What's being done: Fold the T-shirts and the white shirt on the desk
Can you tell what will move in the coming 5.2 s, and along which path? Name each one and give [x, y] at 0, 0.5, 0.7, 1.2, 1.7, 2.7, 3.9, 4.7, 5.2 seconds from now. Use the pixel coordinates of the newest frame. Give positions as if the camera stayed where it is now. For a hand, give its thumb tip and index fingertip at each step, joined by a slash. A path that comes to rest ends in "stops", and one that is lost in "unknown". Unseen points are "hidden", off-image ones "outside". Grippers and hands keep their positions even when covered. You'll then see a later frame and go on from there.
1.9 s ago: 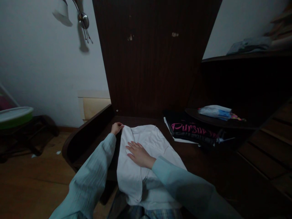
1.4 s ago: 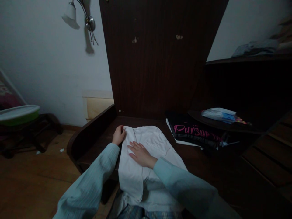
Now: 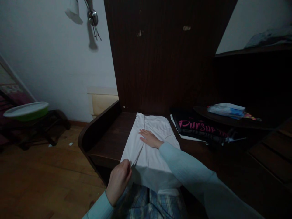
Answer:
left hand: [129, 169]/[130, 171] [134, 182]/[129, 185] [140, 183]/[134, 189] [134, 184]/[133, 192] [129, 196]/[123, 204] [137, 161]/[135, 164] [138, 153]/[138, 147] [144, 139]/[144, 134] [150, 138]/[148, 132]
right hand: [141, 139]/[138, 134] [140, 138]/[138, 134] [140, 138]/[138, 134] [141, 138]/[138, 134] [140, 139]/[138, 133] [140, 137]/[138, 132] [143, 136]/[142, 129] [166, 128]/[166, 126] [156, 125]/[155, 122]

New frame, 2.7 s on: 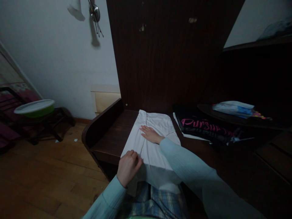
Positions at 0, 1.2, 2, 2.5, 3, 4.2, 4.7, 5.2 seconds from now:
left hand: [139, 158]/[137, 160] [139, 150]/[140, 144] [146, 136]/[146, 131] [151, 135]/[150, 129] [146, 133]/[149, 126] [153, 130]/[152, 127] [148, 131]/[152, 128] [148, 127]/[151, 126]
right hand: [142, 134]/[140, 129] [145, 133]/[144, 127] [169, 125]/[169, 124] [158, 122]/[157, 120] [149, 120]/[150, 122] [183, 186]/[173, 177] [178, 200]/[171, 190] [181, 206]/[176, 200]

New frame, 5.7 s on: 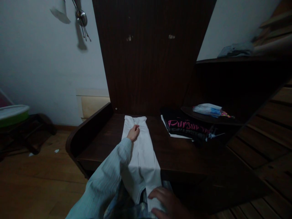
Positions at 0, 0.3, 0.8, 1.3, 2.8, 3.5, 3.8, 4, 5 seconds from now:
right hand: [154, 208]/[149, 203] [162, 177]/[161, 179] [163, 170]/[162, 172] [158, 162]/[159, 166] [146, 177]/[143, 177] [142, 170]/[139, 172] [148, 135]/[145, 133] [147, 125]/[143, 123] [140, 124]/[140, 125]

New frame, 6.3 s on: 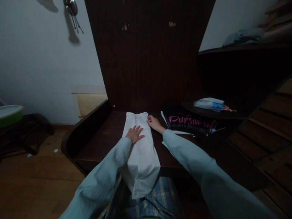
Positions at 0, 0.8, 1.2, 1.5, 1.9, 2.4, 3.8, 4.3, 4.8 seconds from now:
white shirt: [140, 150] [139, 146] [139, 142] [139, 141] [139, 140] stops
left hand: [144, 136]/[143, 129] [134, 137]/[132, 131] [134, 128]/[133, 123] [134, 134]/[134, 129] [135, 133]/[134, 127] [131, 135]/[132, 131] [125, 159]/[126, 155] [121, 164]/[123, 158] [135, 162]/[138, 153]
right hand: [147, 121]/[146, 119] [137, 136]/[137, 129] [139, 128]/[139, 123] [145, 131]/[143, 130] [145, 136]/[144, 130] [149, 139]/[148, 133] [152, 158]/[149, 154] [154, 160]/[152, 159] [154, 156]/[154, 160]

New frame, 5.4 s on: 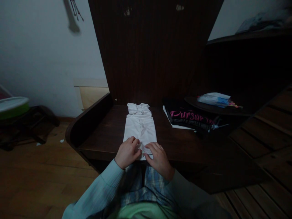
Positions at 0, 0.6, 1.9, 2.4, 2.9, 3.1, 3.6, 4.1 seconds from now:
left hand: [139, 149]/[140, 146] [145, 141]/[146, 141] [147, 162]/[149, 153] [146, 161]/[146, 159] [127, 163]/[135, 154] [128, 158]/[133, 154] [126, 160]/[127, 159] [121, 159]/[123, 157]
right hand: [146, 153]/[145, 149] [148, 147]/[147, 139] [163, 156]/[158, 156] [164, 157]/[160, 159] [155, 163]/[149, 154] [153, 158]/[148, 155] [149, 157]/[145, 155] [152, 159]/[145, 156]

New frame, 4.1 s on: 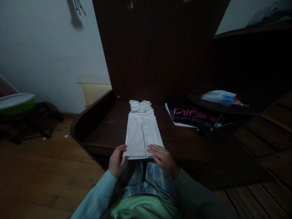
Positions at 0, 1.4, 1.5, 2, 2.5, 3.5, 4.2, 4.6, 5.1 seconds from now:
left hand: [124, 154]/[125, 153] [139, 159]/[145, 152] [140, 158]/[145, 153] [140, 156]/[142, 154] [131, 153]/[131, 145] [122, 156]/[125, 152] [123, 157]/[124, 155] [134, 160]/[137, 153] [143, 151]/[141, 154]
right hand: [153, 155]/[146, 152] [148, 149]/[147, 150] [147, 146]/[147, 148] [144, 154]/[145, 150] [143, 148]/[140, 149] [143, 160]/[145, 159] [144, 151]/[144, 151] [150, 142]/[146, 140] [142, 127]/[144, 126]

